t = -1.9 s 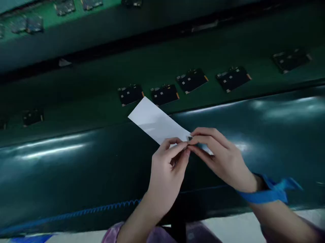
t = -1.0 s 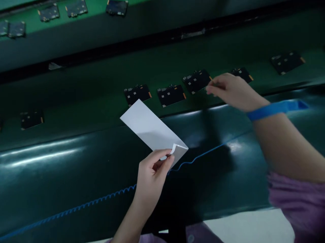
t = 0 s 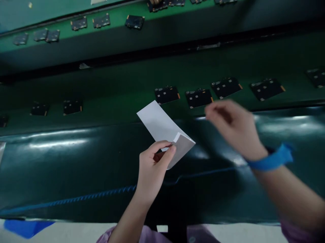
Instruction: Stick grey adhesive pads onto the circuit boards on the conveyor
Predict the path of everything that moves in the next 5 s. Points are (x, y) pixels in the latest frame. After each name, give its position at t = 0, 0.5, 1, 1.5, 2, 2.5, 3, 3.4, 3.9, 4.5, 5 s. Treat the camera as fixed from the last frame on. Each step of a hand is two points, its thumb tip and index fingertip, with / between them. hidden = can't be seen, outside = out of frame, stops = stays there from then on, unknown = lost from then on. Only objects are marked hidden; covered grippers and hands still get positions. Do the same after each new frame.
white-backed sheet of grey adhesive pads: (167, 131) (155, 130) (149, 132) (142, 133) (138, 133) (134, 133) (127, 133) (124, 132) (122, 134) (124, 134) (133, 132)
left hand: (175, 147)/(176, 145) (173, 155)/(179, 152) (168, 157)/(174, 155) (165, 149)/(171, 146) (155, 147)/(160, 145) (149, 147)/(154, 145) (149, 147)/(149, 149) (147, 159)/(150, 158) (143, 157)/(151, 154) (149, 151)/(157, 147) (151, 147)/(156, 143)
right hand: (206, 109)/(205, 109) (176, 149)/(174, 151) (174, 151)/(171, 152) (171, 144)/(167, 147) (216, 96)/(217, 99) (217, 92)/(221, 95) (151, 146)/(149, 148) (148, 150)/(149, 152) (149, 152)/(146, 154) (157, 147)/(151, 147) (210, 99)/(210, 101)

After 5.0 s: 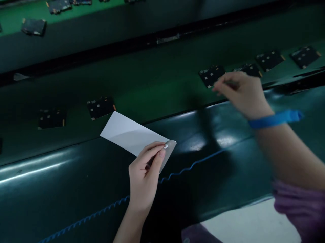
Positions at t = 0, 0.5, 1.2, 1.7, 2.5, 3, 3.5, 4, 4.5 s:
white-backed sheet of grey adhesive pads: (138, 138) (130, 145) (111, 155) (83, 183) (74, 193) (81, 188) (90, 176) (80, 168) (61, 168)
left hand: (163, 151)/(168, 145) (141, 159)/(145, 152) (125, 178)/(132, 168) (89, 226)/(97, 218) (83, 229)/(92, 223) (90, 222)/(104, 210) (82, 195)/(98, 184) (64, 194)/(79, 184) (60, 191)/(76, 183)
right hand: (211, 88)/(211, 90) (225, 70)/(228, 77) (131, 185)/(126, 184) (87, 223)/(92, 219) (84, 224)/(84, 226) (100, 209)/(96, 210) (145, 105)/(147, 109) (151, 86)/(162, 92) (75, 174)/(76, 173)

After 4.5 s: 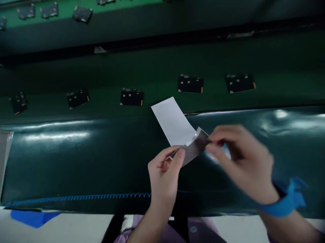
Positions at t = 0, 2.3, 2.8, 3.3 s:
white-backed sheet of grey adhesive pads: (177, 131) (122, 151) (136, 147) (101, 177)
black circuit board with silver reverse: (240, 83) (289, 68) (278, 82) (278, 82)
black circuit board with silver reverse: (190, 84) (190, 84) (208, 81) (230, 88)
left hand: (182, 150)/(183, 148) (72, 174)/(74, 172) (95, 170)/(103, 164) (98, 183)/(108, 176)
right hand: (209, 137)/(210, 136) (309, 67)/(292, 74) (197, 91)/(209, 82) (215, 100)/(216, 87)

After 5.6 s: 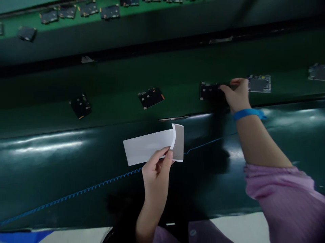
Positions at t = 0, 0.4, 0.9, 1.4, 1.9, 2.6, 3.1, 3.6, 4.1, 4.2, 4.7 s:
white-backed sheet of grey adhesive pads: (156, 144) (154, 147) (150, 147) (138, 143) (136, 140) (129, 144) (125, 146) (122, 146) (120, 146) (122, 145) (107, 142)
left hand: (172, 152)/(174, 149) (175, 154)/(177, 152) (172, 159)/(177, 155) (154, 152)/(160, 153) (155, 148)/(156, 145) (153, 155)/(141, 138) (147, 160)/(139, 139) (143, 161)/(135, 139) (140, 158)/(130, 140) (135, 155)/(126, 141) (96, 160)/(89, 154)

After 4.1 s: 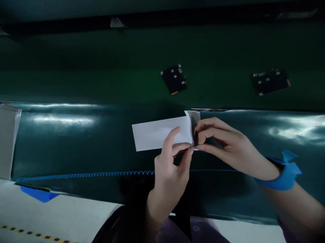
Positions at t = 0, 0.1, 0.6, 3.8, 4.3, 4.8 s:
white-backed sheet of grey adhesive pads: (167, 132) (168, 132) (149, 126) hidden hidden outside
left hand: (189, 149)/(180, 128) (184, 145)/(172, 129) (139, 143)/(129, 135) unknown
right hand: (199, 142)/(201, 146) (194, 110)/(197, 115) (218, 79)/(218, 82) unknown

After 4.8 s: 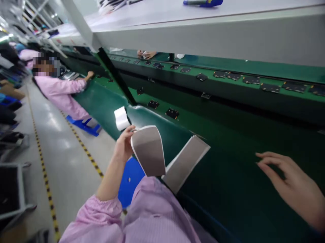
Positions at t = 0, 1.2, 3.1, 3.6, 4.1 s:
white-backed sheet of grey adhesive pads: (149, 151) (149, 133) (140, 131) (141, 132) (142, 138)
left hand: (133, 135)/(133, 129) (148, 120)/(150, 118) (141, 124)/(147, 121) (142, 125)/(147, 120) (145, 126)/(148, 121)
right hand: (256, 164)/(256, 165) (179, 115)/(183, 118) unknown

